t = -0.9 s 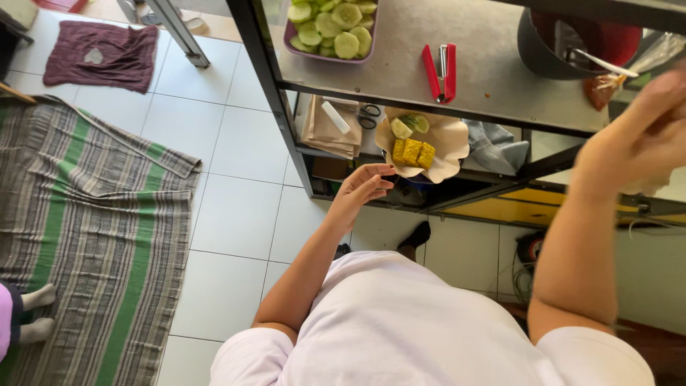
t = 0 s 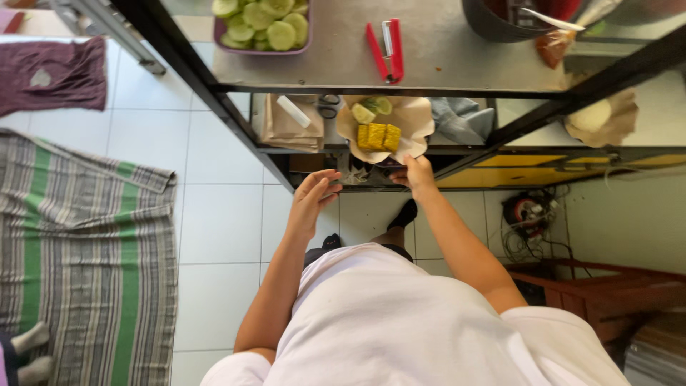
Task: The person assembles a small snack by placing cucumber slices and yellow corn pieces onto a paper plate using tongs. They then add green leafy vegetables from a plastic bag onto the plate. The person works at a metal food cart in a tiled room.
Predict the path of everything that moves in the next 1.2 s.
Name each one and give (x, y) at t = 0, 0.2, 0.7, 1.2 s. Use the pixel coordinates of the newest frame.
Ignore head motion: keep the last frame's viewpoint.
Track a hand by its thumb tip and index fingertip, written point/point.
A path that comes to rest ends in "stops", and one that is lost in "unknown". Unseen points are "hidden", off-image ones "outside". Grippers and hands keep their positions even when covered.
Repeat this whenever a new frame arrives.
scalloped paper-lined plate with yellow pieces and cucumber: (386, 128) (375, 128) (424, 187) (591, 221)
left hand: (325, 180)/(333, 174) (323, 184)/(331, 177) (361, 181)/(370, 179) (469, 194)/(474, 196)
right hand: (406, 154)/(400, 155) (401, 156)/(396, 154) (452, 223)/(446, 222) (587, 269)/(581, 264)

